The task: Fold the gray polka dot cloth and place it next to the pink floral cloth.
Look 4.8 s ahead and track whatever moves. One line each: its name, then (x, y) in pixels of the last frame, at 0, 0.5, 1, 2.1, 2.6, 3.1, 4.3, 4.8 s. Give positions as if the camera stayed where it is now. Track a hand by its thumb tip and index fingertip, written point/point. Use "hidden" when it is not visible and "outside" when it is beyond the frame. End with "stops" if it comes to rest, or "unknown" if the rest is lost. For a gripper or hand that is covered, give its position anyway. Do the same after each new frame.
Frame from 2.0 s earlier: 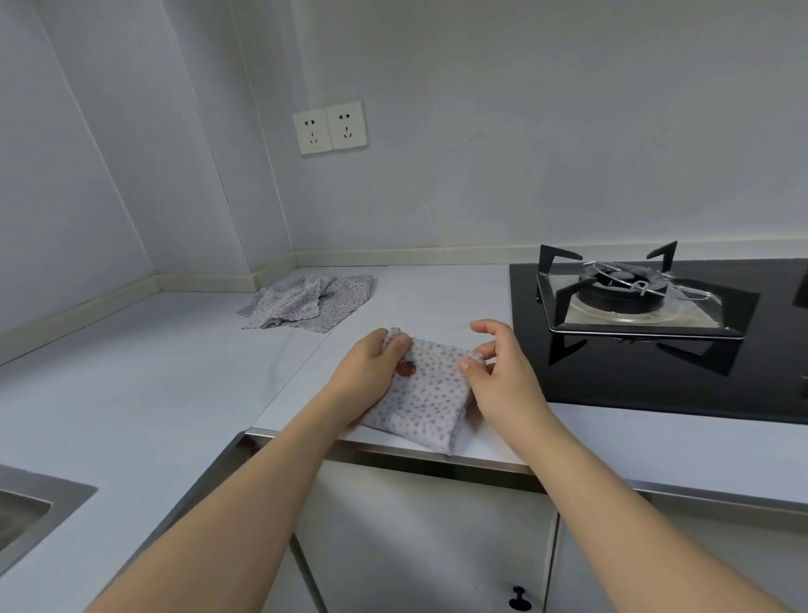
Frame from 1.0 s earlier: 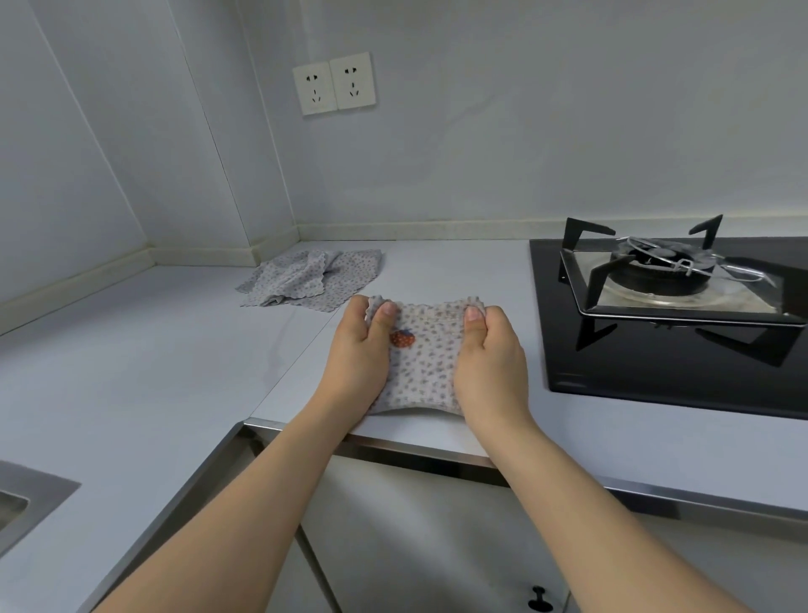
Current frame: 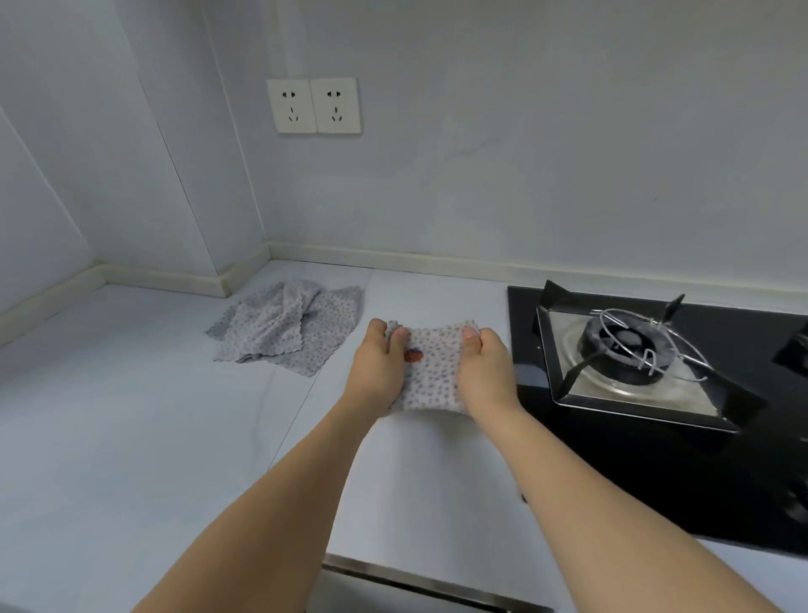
gray polka dot cloth: (432, 368) (603, 315) outside outside outside outside outside outside
left hand: (401, 327)/(398, 344) (579, 200)/(568, 233) outside outside outside outside outside outside
right hand: (473, 326)/(465, 348) (720, 213)/(686, 253) outside outside outside outside outside outside

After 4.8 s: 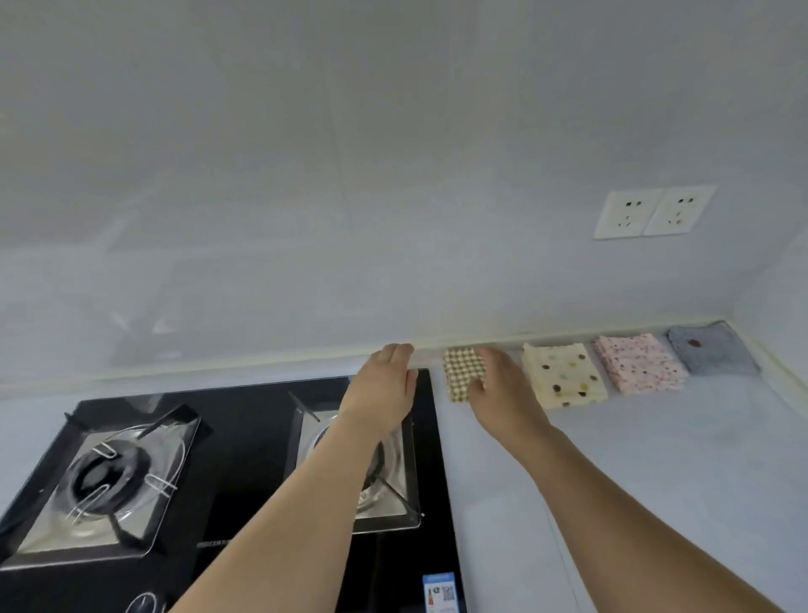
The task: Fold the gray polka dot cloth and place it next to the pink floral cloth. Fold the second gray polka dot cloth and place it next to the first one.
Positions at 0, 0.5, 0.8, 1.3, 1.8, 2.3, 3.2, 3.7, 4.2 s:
left hand: (412, 363)/(410, 341) (256, 402)/(260, 375) (112, 428)/(121, 401) outside outside outside outside outside outside
right hand: (476, 379)/(476, 348) (311, 401)/(321, 367) (173, 426)/(182, 397) outside outside outside outside outside outside

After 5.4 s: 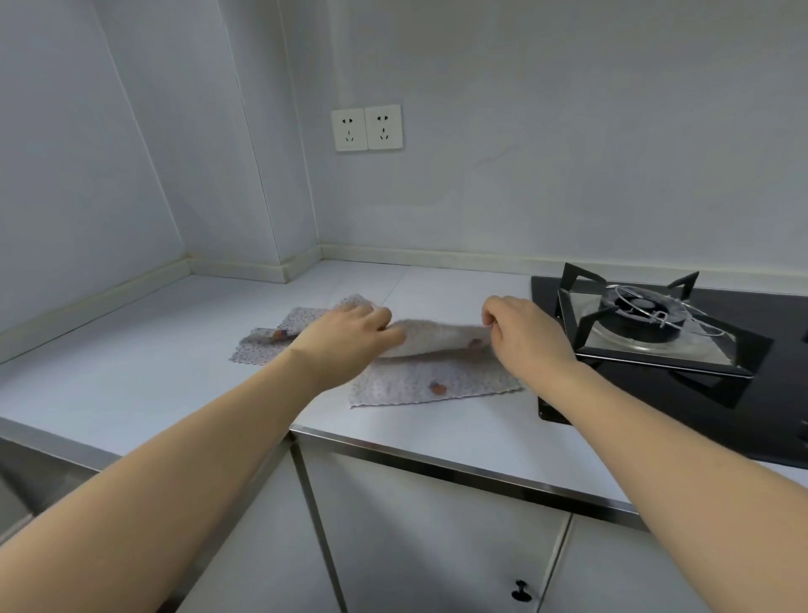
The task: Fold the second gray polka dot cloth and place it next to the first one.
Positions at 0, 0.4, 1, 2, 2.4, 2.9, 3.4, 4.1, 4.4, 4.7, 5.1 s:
gray polka dot cloth: (432, 360) (430, 370) (416, 343) (431, 392) (444, 384) (440, 387) (428, 377) (420, 409) (417, 416) (410, 413) (427, 383)
left hand: (351, 340)/(387, 335) (380, 396)/(373, 400) (332, 288)/(330, 296) (340, 333)/(343, 328) (358, 339)/(371, 334) (431, 404)/(416, 364) (421, 406)/(399, 363) (354, 440)/(371, 408) (338, 438)/(352, 432) (361, 387)/(348, 395) (396, 341)/(394, 347)
right hand: (504, 320)/(490, 322) (478, 388)/(475, 378) (501, 325)/(507, 333) (524, 350)/(530, 370) (502, 336)/(510, 339) (464, 384)/(472, 355) (456, 374)/(465, 339) (445, 407)/(429, 381) (437, 492)/(424, 467) (439, 400)/(466, 429) (467, 350)/(472, 375)

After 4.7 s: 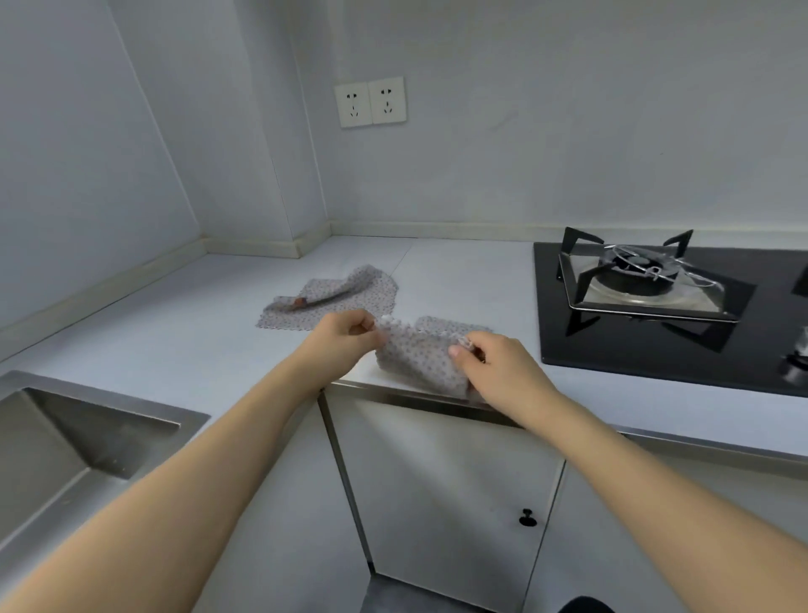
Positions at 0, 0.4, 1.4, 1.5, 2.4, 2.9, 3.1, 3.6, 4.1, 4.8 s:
gray polka dot cloth: (427, 354) (440, 334) (452, 335) (453, 336) (463, 336) (463, 328) (465, 325) (479, 329) (482, 322) (485, 317)
left hand: (381, 337)/(370, 345) (408, 301)/(407, 307) (481, 365)/(448, 341) (478, 355)/(446, 339) (476, 332)/(448, 331) (451, 304)/(442, 299) (461, 304)/(459, 284) (469, 306)/(468, 300) (472, 304)/(474, 305) (464, 268)/(455, 293)
right hand: (451, 345)/(476, 368) (475, 306)/(479, 328) (489, 319)/(494, 324) (482, 318)/(493, 327) (493, 329)/(485, 315) (504, 316)/(494, 290) (506, 315)/(494, 288) (513, 308)/(509, 278) (518, 299)/(515, 269) (525, 278)/(519, 294)

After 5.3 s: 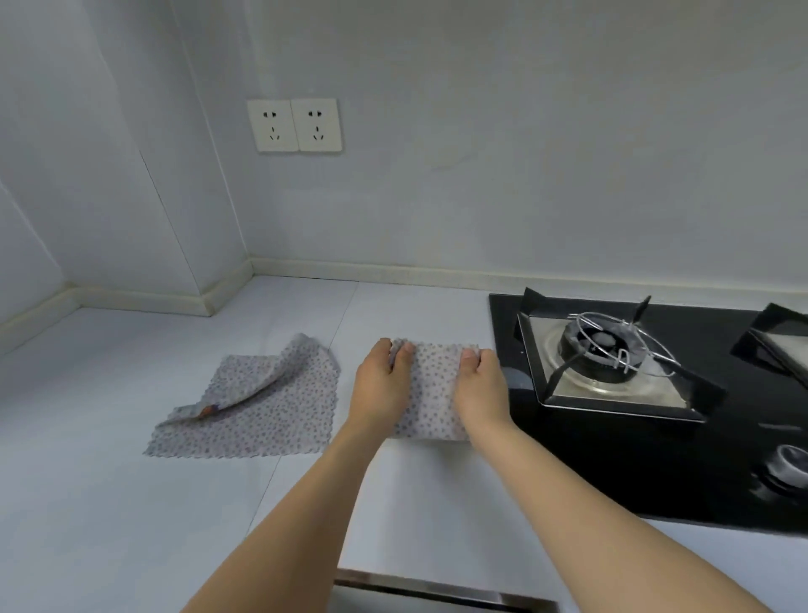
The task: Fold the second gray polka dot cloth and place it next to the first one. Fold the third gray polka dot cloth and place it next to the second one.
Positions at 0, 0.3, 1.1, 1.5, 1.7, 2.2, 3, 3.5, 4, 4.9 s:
gray polka dot cloth: (433, 391) (537, 348) outside outside outside outside outside outside outside hidden
left hand: (405, 340)/(397, 366) (502, 276)/(500, 310) outside outside outside outside outside outside outside (797, 190)/(768, 174)
right hand: (474, 345)/(465, 360) (603, 271)/(588, 299) outside outside outside outside outside outside outside outside

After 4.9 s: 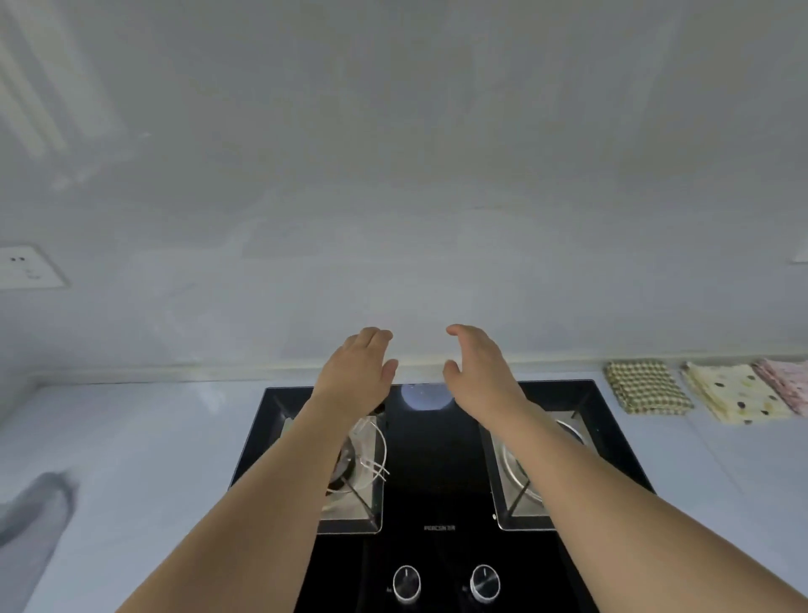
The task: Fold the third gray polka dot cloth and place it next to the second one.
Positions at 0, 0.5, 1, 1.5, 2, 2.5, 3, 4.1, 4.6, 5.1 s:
gray polka dot cloth: (28, 537) (28, 537) (28, 537) (28, 537) (6, 571) outside outside outside outside outside
left hand: (392, 355)/(389, 328) (171, 383)/(175, 356) outside outside outside outside outside outside outside outside
right hand: (446, 359)/(446, 322) (240, 379)/(241, 343) (18, 433)/(19, 404) outside/(2, 475) (30, 513)/(26, 507) outside outside (83, 594)/(67, 610) (104, 566)/(111, 559) (110, 551)/(99, 562)

